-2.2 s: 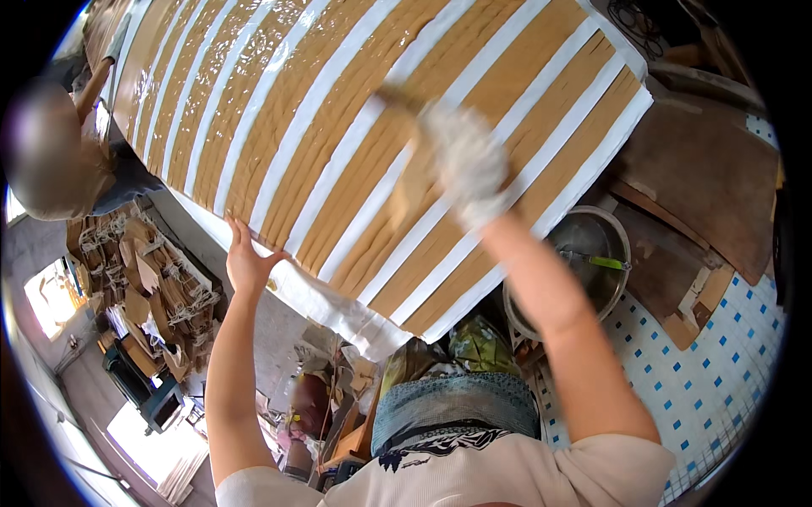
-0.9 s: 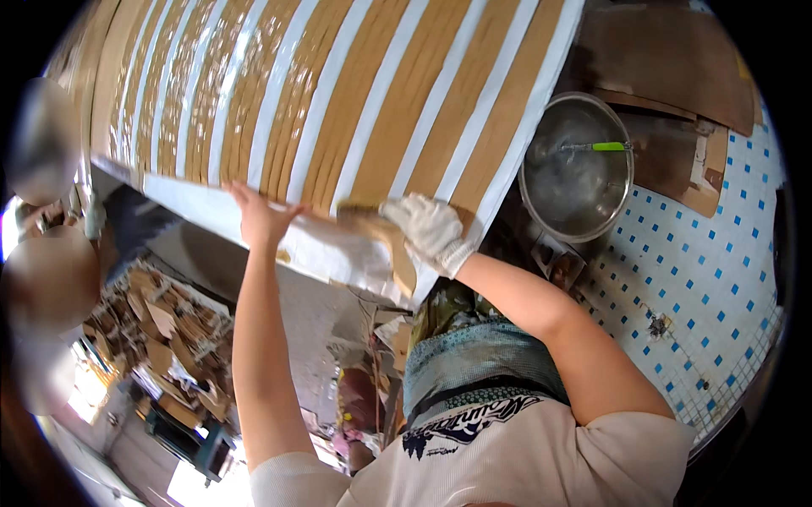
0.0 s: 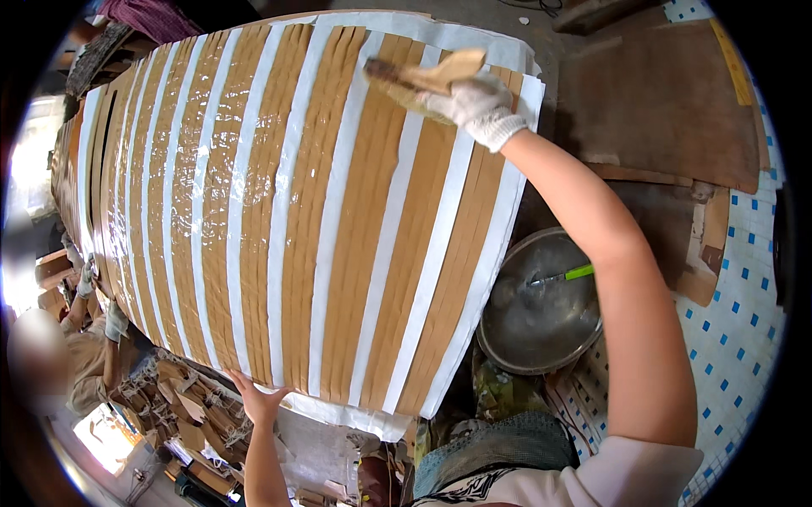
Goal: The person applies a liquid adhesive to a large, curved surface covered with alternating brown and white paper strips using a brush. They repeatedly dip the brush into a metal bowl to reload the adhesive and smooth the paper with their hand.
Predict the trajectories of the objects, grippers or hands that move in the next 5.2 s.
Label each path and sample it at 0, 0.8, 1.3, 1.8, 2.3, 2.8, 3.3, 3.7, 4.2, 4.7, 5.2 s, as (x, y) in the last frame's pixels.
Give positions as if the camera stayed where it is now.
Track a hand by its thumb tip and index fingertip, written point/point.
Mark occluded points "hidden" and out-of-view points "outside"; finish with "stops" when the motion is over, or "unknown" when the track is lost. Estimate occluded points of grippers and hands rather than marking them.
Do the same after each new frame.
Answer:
wide wooden-handled brush: (416, 82) (325, 59) (326, 367) (378, 332) (402, 318) (428, 241) (494, 68) (481, 61) (484, 25) (364, 28) (432, 76)
left hand: (289, 389)/(230, 368) (291, 389)/(232, 368) (289, 385)/(232, 366) (290, 373)/(231, 356) unknown
right hand: (417, 91)/(444, 74) (331, 65)/(357, 51) (340, 335)/(340, 334) (395, 333)/(388, 315) (419, 342)/(409, 317) (430, 265)/(444, 242) (471, 94)/(497, 103) (474, 86)/(498, 85) (460, 51)/(487, 54) (358, 57)/(380, 52) (438, 90)/(468, 84)

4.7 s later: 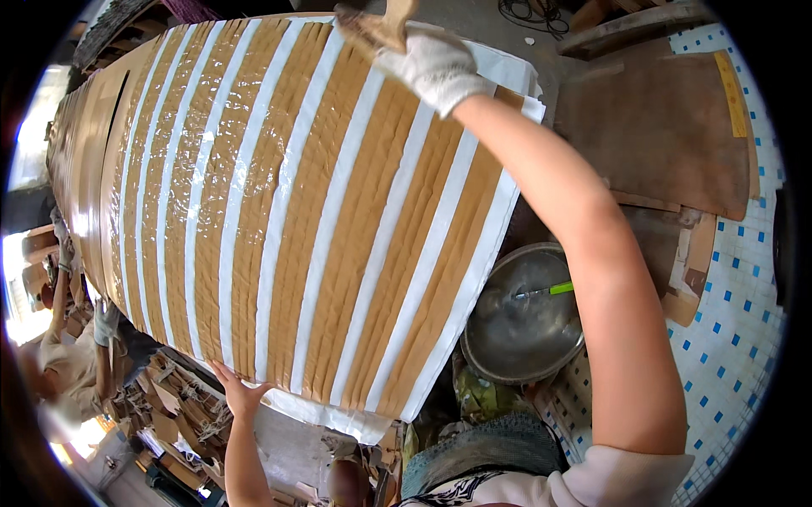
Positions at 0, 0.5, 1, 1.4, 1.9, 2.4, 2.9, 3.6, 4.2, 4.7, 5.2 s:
wide wooden-handled brush: (378, 34) (437, 87) (288, 43) (460, 182) (239, 109) (504, 276) (233, 205) (191, 242) (381, 357) (209, 319) (193, 330)
left hand: (271, 387)/(214, 362) (273, 387)/(215, 362) (279, 384)/(216, 360) (281, 384)/(217, 358) (275, 379)/(215, 354) (278, 377)/(216, 356) (278, 378)/(215, 353) (256, 390)/(221, 348) (253, 377)/(224, 344) (232, 363)/(207, 341) (230, 366)/(205, 341)
right hand: (370, 62)/(389, 60) (442, 101)/(470, 98) (287, 37)/(288, 33) (453, 174)/(445, 165) (270, 162)/(260, 156) (494, 260)/(488, 262) (223, 216)/(221, 200) (201, 243)/(202, 240) (378, 340)/(364, 340) (210, 316)/(201, 317) (196, 324)/(185, 328)

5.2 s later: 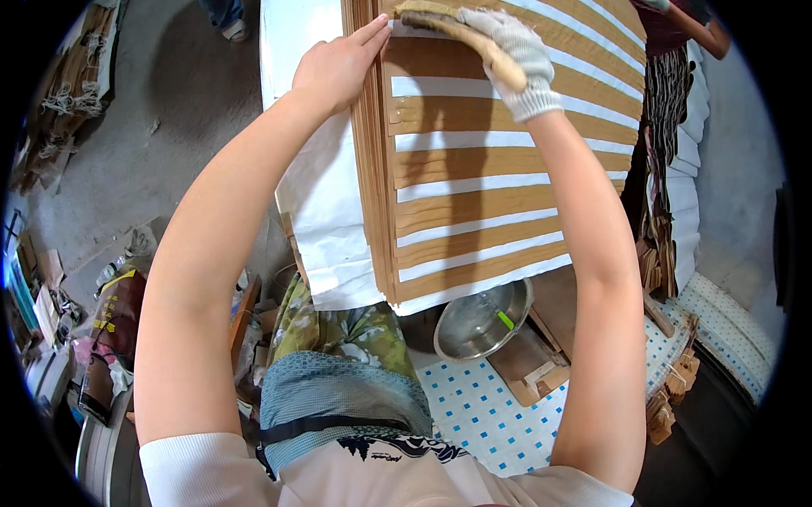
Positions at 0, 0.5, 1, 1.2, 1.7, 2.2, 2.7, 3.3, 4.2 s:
wide wooden-handled brush: (459, 30) (476, 107) (459, 248) (454, 194) (449, 257) (449, 289) (449, 313) (442, 318) (540, 258)
left hand: (335, 68)/(383, 25) (347, 62)/(379, 26) (363, 97)/(381, 51) (370, 180)/(394, 147) (379, 199)/(383, 158) (374, 219)/(378, 156) (371, 217)/(370, 152) (366, 214)/(364, 146) (354, 217)/(355, 150)
right hand: (481, 43)/(464, 19) (481, 124)/(470, 92) (462, 233)/(455, 218) (463, 199)/(462, 178) (452, 254)/(451, 237) (458, 276)/(450, 265) (458, 295)/(454, 287) (446, 310)/(444, 299) (534, 265)/(528, 264)

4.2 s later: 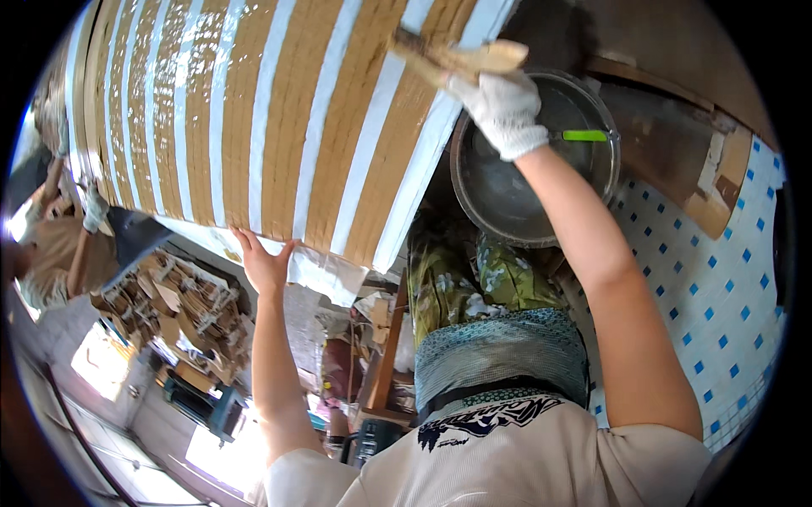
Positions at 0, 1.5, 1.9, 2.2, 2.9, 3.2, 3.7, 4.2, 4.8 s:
wide wooden-handled brush: (447, 62) outside outside outside outside outside outside hidden outside
left hand: (295, 241)/(242, 227) (292, 249)/(241, 231) (296, 250)/(241, 231) (297, 253)/(244, 232) (301, 252)/(248, 232) stops
right hand: (439, 85)/(456, 81) outside outside outside outside outside outside outside outside

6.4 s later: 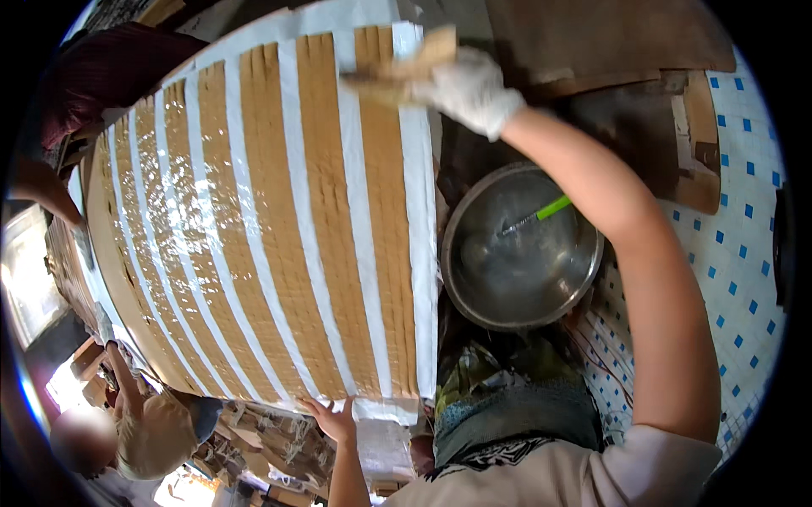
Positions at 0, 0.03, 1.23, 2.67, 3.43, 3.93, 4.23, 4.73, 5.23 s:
wide wooden-handled brush: (396, 76) (397, 57) (440, 353) (417, 359) (390, 368) (408, 284) (408, 113) (628, 183) (597, 228)
left hand: (353, 397)/(305, 393) (352, 396)/(305, 392) (351, 387)/(306, 387) (356, 381)/(304, 381) (335, 399)/(302, 378) (327, 403)/(299, 380) (327, 413)/(300, 388) (437, 396)/(434, 390) (449, 290)/(436, 278)
right hand: (419, 86)/(423, 70) (418, 68)/(421, 55) (435, 338)/(422, 331) (428, 358)/(413, 349) (407, 371)/(390, 363) (420, 288)/(427, 272) (408, 103)/(433, 89) (643, 182)/(627, 173) (612, 224)/(597, 220)

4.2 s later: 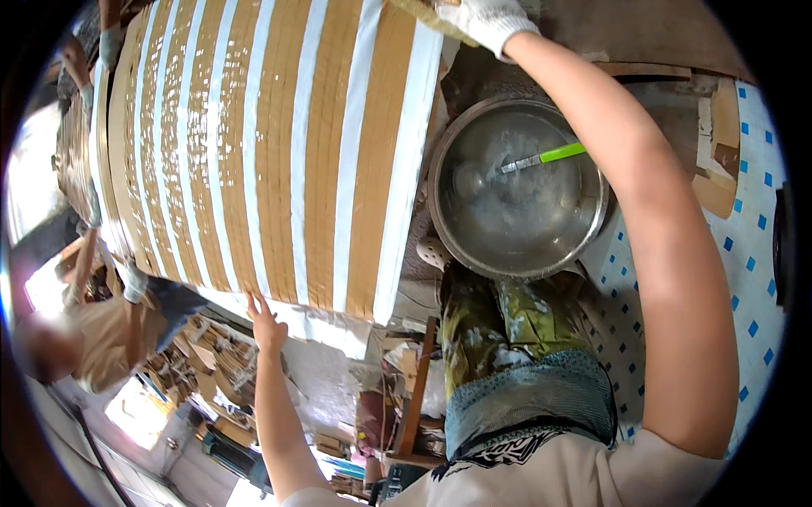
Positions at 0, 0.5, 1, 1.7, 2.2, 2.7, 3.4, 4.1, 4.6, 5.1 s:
wide wooden-handled brush: (425, 10) (641, 149) (602, 194) (614, 205) (607, 174) (670, 179) (313, 347) (237, 432) (221, 427) (176, 395)
metal bowl with green-handled ladle: (518, 188) (518, 188) (517, 186) (516, 187) (518, 187) (553, 218) (332, 428) (308, 468) (261, 451) (203, 418)
left hand: (278, 328)/(258, 293) (397, 337)/(395, 332) (435, 217)/(425, 203) (426, 256)/(407, 236) (452, 209)/(441, 201) (472, 258)/(458, 231) (346, 476)/(329, 451) (345, 490)/(341, 484) (312, 476)/(311, 463) (237, 444)/(236, 434)
right hand: outside (656, 149)/(641, 142) (619, 191)/(604, 189) (628, 204)/(615, 201) (622, 173)/(610, 171) (688, 189)/(671, 175) (299, 396)/(306, 309) (228, 438)/(231, 429) (214, 430)/(220, 422) (170, 396)/(174, 391)

